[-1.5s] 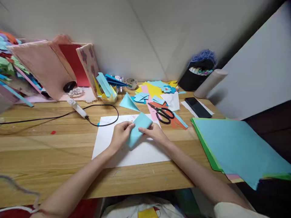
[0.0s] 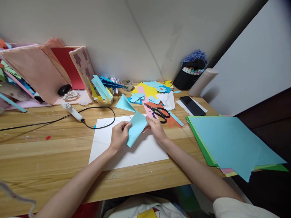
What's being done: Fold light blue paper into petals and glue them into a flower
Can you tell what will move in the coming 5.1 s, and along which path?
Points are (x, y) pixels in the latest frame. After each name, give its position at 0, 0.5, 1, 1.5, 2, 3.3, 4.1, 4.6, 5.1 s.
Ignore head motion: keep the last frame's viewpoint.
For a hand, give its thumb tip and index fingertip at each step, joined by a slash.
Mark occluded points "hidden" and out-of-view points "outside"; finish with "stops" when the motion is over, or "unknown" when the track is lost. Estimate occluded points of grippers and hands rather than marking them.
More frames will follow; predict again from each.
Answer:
light blue folded paper: (136, 128) (136, 127) (136, 126) (136, 124) (135, 121) (138, 121) (132, 121) (135, 122) (136, 120)
left hand: (130, 124)/(132, 128) (130, 124)/(130, 129) (133, 126)/(133, 131) (139, 129)/(140, 129) (135, 126)/(135, 128) (136, 127)/(132, 133) (128, 125)/(125, 128) (134, 128)/(134, 132) (127, 120)/(128, 123)
right hand: (147, 115)/(145, 125) (137, 124)/(138, 128) (138, 126)/(139, 131) (139, 125)/(142, 133) (136, 128)/(136, 130) (138, 129)/(136, 133) (151, 115)/(148, 116) (139, 125)/(140, 128) (139, 124)/(138, 129)

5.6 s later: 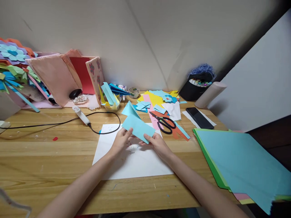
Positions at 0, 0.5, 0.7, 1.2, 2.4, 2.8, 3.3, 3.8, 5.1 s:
light blue folded paper: (138, 128) (138, 146) (142, 131) (142, 121) (134, 113) (133, 113) (133, 113) (133, 114) (137, 116)
black-handled scissors: (162, 122) (162, 122) (162, 122) (165, 119) (160, 132) stops
left hand: (133, 126)/(136, 127) (141, 138)/(140, 143) (132, 127)/(136, 134) (151, 123)/(150, 131) (146, 114)/(145, 125) (146, 114)/(145, 124) (147, 114)/(144, 125) (146, 115)/(144, 125) (150, 118)/(149, 124)
right hand: (144, 134)/(140, 135) (146, 134)/(149, 137) (154, 127)/(155, 130) (163, 121)/(161, 125) (162, 130)/(148, 137) (160, 130)/(148, 138) (160, 131)/(148, 138) (154, 133)/(151, 139) (155, 130)/(151, 138)

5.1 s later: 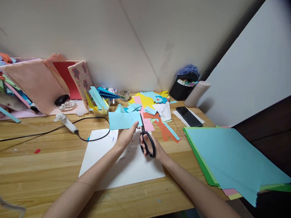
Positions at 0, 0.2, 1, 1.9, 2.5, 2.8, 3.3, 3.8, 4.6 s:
light blue folded paper: (126, 121) (126, 121) (129, 140) (125, 142) (131, 132) (130, 132) (129, 133) (131, 132) (128, 133)
black-handled scissors: (145, 136) (145, 135) (162, 125) stops
left hand: (138, 122)/(139, 127) (139, 123)/(140, 128) (133, 148)/(137, 144) (122, 137)/(134, 153) (120, 128)/(126, 130) (120, 128)/(124, 128) (119, 128)/(124, 126) (122, 131)/(127, 129) (124, 137)/(124, 132)
right hand: (143, 133)/(141, 141) (142, 134)/(141, 141) (148, 131)/(149, 124) (136, 153)/(132, 145) (143, 136)/(141, 135) (142, 137)/(141, 136) (141, 138)/(142, 136) (144, 132)/(144, 134) (142, 136)/(146, 128)

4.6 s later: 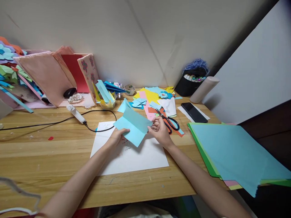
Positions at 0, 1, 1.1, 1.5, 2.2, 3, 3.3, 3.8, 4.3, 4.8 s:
light blue folded paper: (134, 125) (133, 130) (133, 130) (133, 131) (132, 130) (133, 131) (133, 131) (136, 138) (139, 137) (136, 140)
left hand: (131, 128)/(130, 124) (131, 142)/(133, 145) (130, 139)/(131, 143) (130, 138)/(126, 140) (131, 145)/(140, 141) (121, 155)/(128, 146) (131, 145)/(129, 144) (129, 125)/(131, 126) (132, 133)/(134, 130) (134, 132)/(134, 131)
right hand: (148, 128)/(151, 121) (146, 140)/(145, 141) (145, 137)/(144, 139) (142, 134)/(144, 134) (142, 135)/(143, 131) (151, 144)/(143, 141) (144, 139)/(144, 140) (143, 122)/(143, 123) (140, 129)/(141, 124) (140, 134)/(134, 132)

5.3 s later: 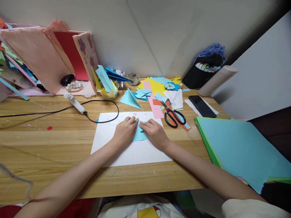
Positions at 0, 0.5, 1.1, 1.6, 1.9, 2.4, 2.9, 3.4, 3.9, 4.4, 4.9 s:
light blue folded paper: (139, 133) (142, 132) (145, 131) (138, 130) (135, 130) (138, 130) (139, 131) stops
left hand: (137, 125)/(139, 121) (141, 129)/(140, 121) (141, 129)/(140, 120) (139, 128)/(136, 116) (135, 127)/(128, 119) (136, 125)/(132, 119) (133, 125)/(138, 118) (131, 132)/(142, 122) (135, 139)/(143, 124) (136, 147)/(146, 129) (135, 132)/(135, 128)
right hand: (143, 128)/(138, 126) (149, 130)/(142, 120) (155, 138)/(150, 127) (144, 128)/(138, 123) (143, 126)/(138, 124) (145, 127)/(139, 124) (144, 127)/(139, 124) (145, 128)/(139, 125) (144, 127)/(139, 122) (143, 126)/(137, 119) (139, 128)/(137, 120)

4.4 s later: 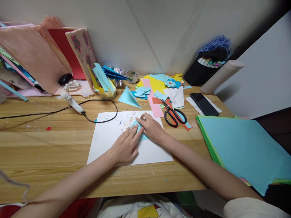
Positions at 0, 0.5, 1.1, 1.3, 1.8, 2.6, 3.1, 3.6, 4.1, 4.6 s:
light blue folded paper: (139, 131) (139, 132) (139, 124) (139, 128) (136, 129) (136, 128) (138, 128) (138, 127) stops
left hand: (135, 147)/(144, 129) (133, 132)/(134, 128) (134, 126)/(135, 127) (133, 136)/(137, 136) (131, 137)/(134, 138) (133, 131)/(130, 126) (134, 131)/(139, 124) (136, 132)/(137, 124) (134, 133)/(138, 124) (136, 133)/(140, 127)
right hand: (142, 126)/(135, 119) (138, 127)/(136, 119) (143, 125)/(142, 126) (143, 134)/(141, 136) (142, 135)/(141, 136) (139, 127)/(143, 127) (139, 128)/(142, 127) (143, 134)/(139, 133) (147, 138)/(139, 136) (141, 133)/(138, 132)

